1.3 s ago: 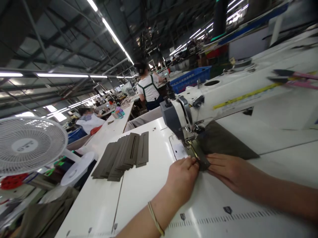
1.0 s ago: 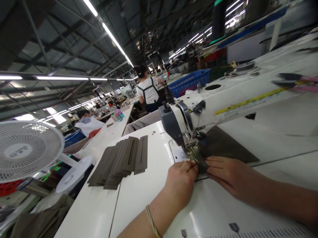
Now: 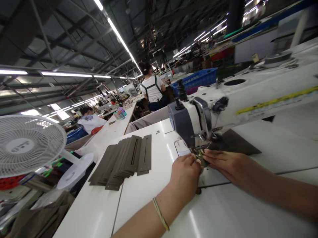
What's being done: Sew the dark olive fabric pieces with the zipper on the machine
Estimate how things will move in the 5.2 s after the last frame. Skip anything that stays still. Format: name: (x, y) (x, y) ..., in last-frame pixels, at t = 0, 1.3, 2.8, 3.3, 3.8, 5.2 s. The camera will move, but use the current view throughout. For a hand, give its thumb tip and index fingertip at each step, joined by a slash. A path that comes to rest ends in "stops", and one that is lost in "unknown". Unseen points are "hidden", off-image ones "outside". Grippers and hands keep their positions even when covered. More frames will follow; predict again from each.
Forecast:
dark olive fabric panel with zipper: (226, 144) (222, 143) hidden (248, 172) (257, 176) (252, 173)
left hand: (202, 166)/(201, 166) (201, 164)/(198, 165) (226, 210)/(226, 209) outside (202, 169)/(204, 165) (192, 159)/(198, 160)
right hand: (216, 161)/(201, 160) (208, 159)/(199, 159) unknown

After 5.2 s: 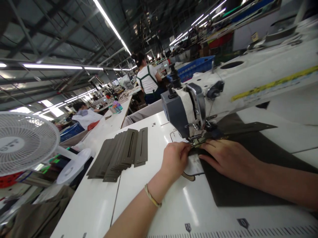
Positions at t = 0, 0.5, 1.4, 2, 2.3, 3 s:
dark olive fabric panel with zipper: (243, 159) (240, 155) (244, 156) (243, 152) (242, 149) (235, 174)
left hand: (187, 148)/(192, 149) (194, 155)/(197, 154) (195, 153)/(195, 153) (192, 153)/(192, 155) (190, 151)/(190, 154) (194, 180)/(202, 178)
right hand: (202, 153)/(200, 150) (205, 157)/(203, 161) (205, 149)/(197, 145) (203, 148)/(195, 147) (203, 147)/(195, 148) (262, 193)/(240, 188)

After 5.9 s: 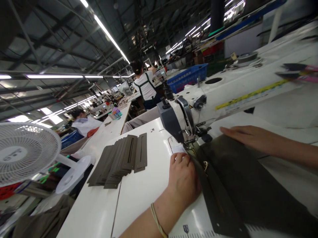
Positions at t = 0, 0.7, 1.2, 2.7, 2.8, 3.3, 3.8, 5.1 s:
dark olive fabric panel with zipper: (234, 182) (233, 179) (240, 181) (229, 163) (225, 162) (220, 153) (215, 152) (214, 152)
left hand: (197, 175)/(197, 171) (192, 169)/(195, 156) (193, 168)/(200, 159) (200, 177)/(202, 171) (199, 173)/(201, 169) (190, 161)/(194, 160) (190, 162)/(192, 161) (195, 165)/(198, 157)
right hand: (222, 129)/(228, 140) (204, 157)/(191, 153) (205, 157)/(193, 152) (232, 196)/(211, 189) (229, 193)/(209, 187) (216, 172)/(198, 169) (196, 147)/(193, 148) (198, 150)/(198, 150)

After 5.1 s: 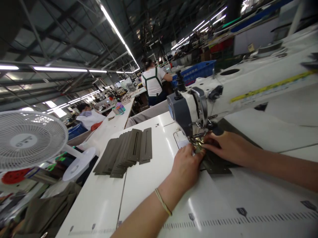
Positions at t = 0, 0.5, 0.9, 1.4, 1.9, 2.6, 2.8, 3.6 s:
dark olive fabric panel with zipper: (221, 147) (226, 144) (226, 141) (222, 137) (221, 138) (218, 133) stops
left hand: (201, 158)/(204, 151) (202, 166)/(209, 163) (203, 163)/(207, 159) (197, 156)/(202, 154) (199, 161)/(203, 159) (195, 151)/(198, 151) stops
right hand: (205, 144)/(204, 144) (222, 166)/(206, 163) (219, 161)/(205, 161) (214, 155)/(200, 152) (217, 156)/(204, 154) (208, 143)/(197, 145) (207, 143)/(197, 147) (205, 144)/(199, 148)

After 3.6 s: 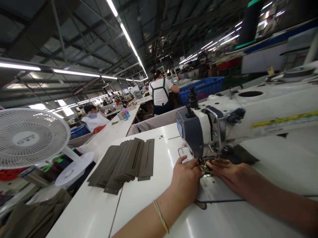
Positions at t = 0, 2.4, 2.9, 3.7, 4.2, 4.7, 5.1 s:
dark olive fabric panel with zipper: (234, 157) (262, 188) (267, 190) (252, 181) (257, 182) (254, 179) (271, 180)
left hand: (203, 173)/(204, 175) (203, 176)/(205, 175) (206, 175)/(209, 178) (201, 173)/(205, 175) (202, 172)/(205, 176) (190, 170)/(197, 169) (189, 168)/(196, 170)
right hand: (216, 169)/(208, 172) (229, 173)/(222, 171) (219, 172)/(207, 170) (218, 167)/(205, 168) (218, 168)/(207, 171) (213, 175)/(210, 161) (240, 179)/(233, 160)

